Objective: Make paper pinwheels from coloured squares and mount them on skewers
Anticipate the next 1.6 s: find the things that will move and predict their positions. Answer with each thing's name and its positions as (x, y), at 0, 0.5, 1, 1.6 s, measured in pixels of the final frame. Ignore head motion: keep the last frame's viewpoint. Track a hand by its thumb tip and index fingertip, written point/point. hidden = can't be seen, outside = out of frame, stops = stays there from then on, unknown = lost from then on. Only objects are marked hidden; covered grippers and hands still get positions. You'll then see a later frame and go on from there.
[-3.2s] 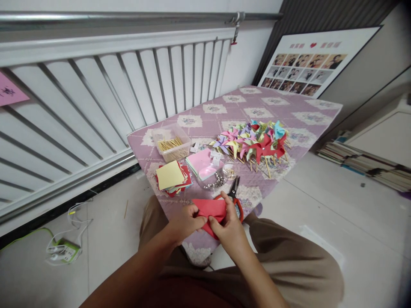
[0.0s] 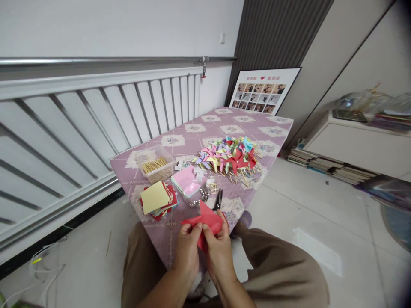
red paper square: (204, 222) (197, 222) (191, 234) (193, 235)
left hand: (203, 222)/(200, 222) (193, 218)/(191, 219) (188, 227)/(185, 225) (193, 231)/(193, 233)
right hand: (205, 222)/(217, 210) (217, 222)/(217, 216) (206, 243)/(195, 241) (198, 234)/(201, 245)

